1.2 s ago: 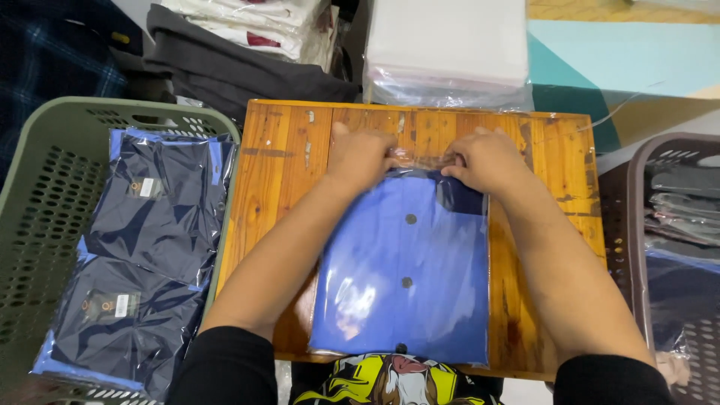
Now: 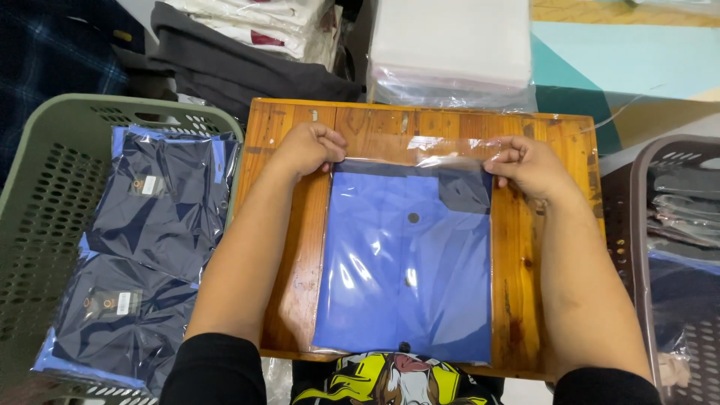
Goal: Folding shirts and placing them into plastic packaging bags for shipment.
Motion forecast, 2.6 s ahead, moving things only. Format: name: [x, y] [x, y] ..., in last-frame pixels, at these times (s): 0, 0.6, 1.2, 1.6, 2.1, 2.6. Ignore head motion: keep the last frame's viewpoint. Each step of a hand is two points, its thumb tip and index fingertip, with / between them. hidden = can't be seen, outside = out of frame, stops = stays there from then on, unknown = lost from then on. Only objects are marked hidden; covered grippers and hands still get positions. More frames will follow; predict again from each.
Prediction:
left hand: [341, 160]/[341, 146] [339, 156]/[344, 152] [337, 167]/[351, 158] [334, 172]/[347, 165] [319, 186]/[332, 171] [389, 211]/[392, 173]
right hand: [489, 169]/[489, 144] [484, 177]/[490, 169] [484, 182]/[479, 176] [485, 186]/[479, 175] [491, 204]/[479, 177] [430, 215]/[423, 177]

